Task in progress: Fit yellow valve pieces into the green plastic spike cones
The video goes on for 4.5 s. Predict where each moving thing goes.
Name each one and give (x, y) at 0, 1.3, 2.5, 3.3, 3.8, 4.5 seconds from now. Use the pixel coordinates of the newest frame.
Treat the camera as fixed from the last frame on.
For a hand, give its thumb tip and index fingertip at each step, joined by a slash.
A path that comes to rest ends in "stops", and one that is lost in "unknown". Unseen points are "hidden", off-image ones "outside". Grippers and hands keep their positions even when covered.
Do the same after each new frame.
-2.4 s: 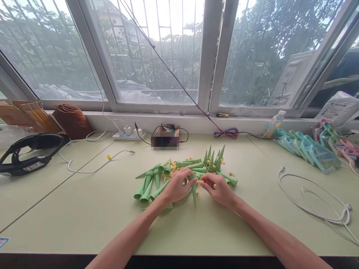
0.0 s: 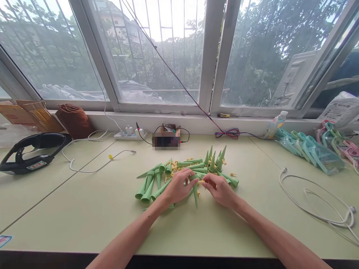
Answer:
green plastic spike cone: (195, 194) (195, 194) (195, 194) (199, 184) (198, 179) hidden
left hand: (197, 179)/(196, 181) (197, 180)/(196, 181) (198, 181)/(197, 182) (196, 177)/(200, 170) (198, 182)/(199, 182) (193, 173)/(188, 178)
right hand: (202, 182)/(204, 186) (202, 185)/(204, 186) (203, 183)/(206, 190) (207, 177)/(209, 186) (206, 177)/(209, 189) (207, 176)/(214, 186)

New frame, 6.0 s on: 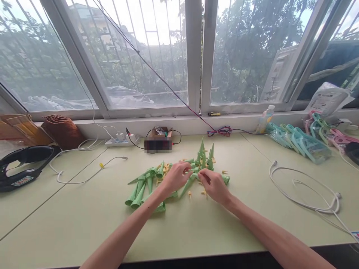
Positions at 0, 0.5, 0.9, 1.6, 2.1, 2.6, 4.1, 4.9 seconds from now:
green plastic spike cone: (202, 147) (202, 147) (202, 147) (202, 147) (202, 147) (197, 155) stops
left hand: (192, 171)/(191, 173) (192, 183)/(195, 176) (193, 185)/(196, 178) (192, 185)/(195, 180) (192, 186)/(195, 180) (193, 186)/(196, 180) (188, 175)/(188, 171) (188, 176)/(189, 171)
right hand: (200, 175)/(201, 181) (199, 177)/(199, 182) (198, 177)/(199, 183) (227, 152)/(223, 155) (208, 135)/(206, 144) (204, 139)/(202, 150) (193, 187)/(192, 189) (212, 191)/(203, 193)

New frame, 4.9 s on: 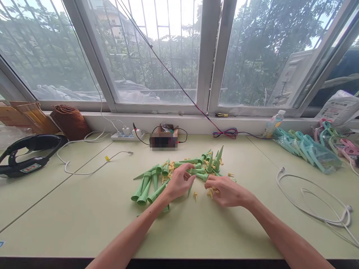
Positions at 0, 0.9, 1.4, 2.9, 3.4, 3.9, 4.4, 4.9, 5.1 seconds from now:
green plastic spike cone: (190, 188) (189, 179) (192, 190) (196, 186) stops
left hand: (195, 175)/(196, 171) (195, 170)/(193, 170) (197, 179)/(194, 176) (197, 169)/(193, 177) (197, 167)/(191, 178) (199, 169)/(196, 179) stops
right hand: (218, 192)/(210, 193) (209, 190)/(206, 193) (209, 189)/(206, 193) (206, 177)/(202, 179) (207, 178)/(203, 178) (206, 178)/(203, 178) (206, 178)/(203, 178) stops

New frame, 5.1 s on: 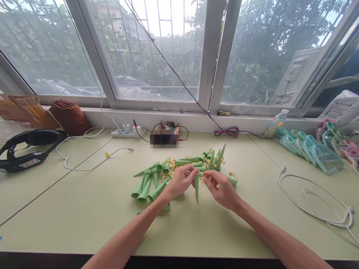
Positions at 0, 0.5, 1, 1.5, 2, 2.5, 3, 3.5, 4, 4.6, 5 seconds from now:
right hand: (206, 179)/(203, 177) (205, 181)/(203, 180) (204, 182)/(204, 186) (202, 182)/(204, 188) (201, 180)/(204, 185) (203, 181)/(204, 180) (202, 182)/(203, 179) (202, 183)/(205, 190) (201, 182)/(203, 185) (201, 180)/(206, 191) (200, 180)/(206, 189)

